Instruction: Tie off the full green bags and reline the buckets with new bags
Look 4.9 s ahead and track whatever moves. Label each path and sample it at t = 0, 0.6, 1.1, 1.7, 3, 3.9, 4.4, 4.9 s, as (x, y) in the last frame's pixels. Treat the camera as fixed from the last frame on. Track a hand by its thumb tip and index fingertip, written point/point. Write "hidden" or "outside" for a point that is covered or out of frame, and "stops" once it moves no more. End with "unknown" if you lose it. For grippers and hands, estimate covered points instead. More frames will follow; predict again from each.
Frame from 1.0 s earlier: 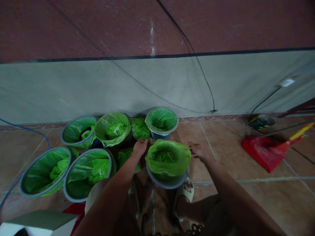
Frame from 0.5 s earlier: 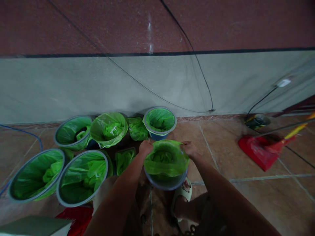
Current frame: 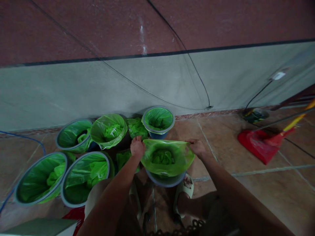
green drawstring trash bag: (166, 158) (165, 157) (166, 157) (165, 156) (166, 158) (166, 163) (162, 166) (167, 163)
left hand: (141, 143)/(141, 139) (164, 173)/(167, 168) (165, 171)/(167, 172) (167, 169)/(169, 169) (162, 155)/(168, 154) (159, 128)/(159, 125) (159, 130)/(159, 127) (170, 147)/(174, 149)

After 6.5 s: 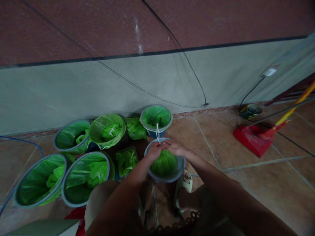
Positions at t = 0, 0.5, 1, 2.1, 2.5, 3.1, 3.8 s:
left hand: (165, 144)/(165, 149) (161, 146)/(163, 144) (160, 146)/(167, 141) (161, 145)/(160, 148) (160, 143)/(159, 149) (165, 144)/(166, 147) (162, 145)/(161, 143)
right hand: (162, 142)/(161, 146) (167, 148)/(164, 150) (162, 147)/(159, 149) (168, 138)/(168, 142) (168, 141)/(171, 144) (164, 133)/(160, 134) (161, 149)/(163, 148)

